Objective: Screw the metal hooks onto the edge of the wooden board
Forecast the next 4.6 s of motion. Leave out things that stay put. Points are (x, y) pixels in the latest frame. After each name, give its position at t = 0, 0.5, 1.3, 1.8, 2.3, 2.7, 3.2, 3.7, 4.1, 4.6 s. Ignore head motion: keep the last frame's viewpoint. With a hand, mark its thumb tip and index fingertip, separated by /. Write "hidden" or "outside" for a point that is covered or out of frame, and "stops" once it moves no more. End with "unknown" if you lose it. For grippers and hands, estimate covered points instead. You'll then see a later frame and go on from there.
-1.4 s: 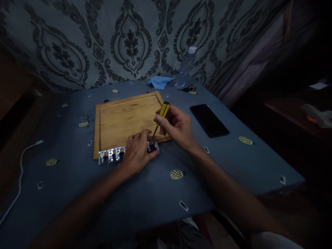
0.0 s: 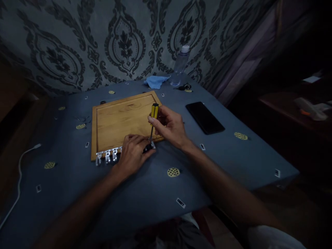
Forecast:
right hand: (145, 118)/(154, 121) (144, 119)/(154, 122) (143, 120)/(153, 123) (142, 121)/(152, 124) (145, 116)/(158, 120) (144, 118)/(155, 122) (142, 122)/(153, 125) (142, 124)/(152, 124) (145, 124)/(155, 128) (148, 121)/(160, 125)

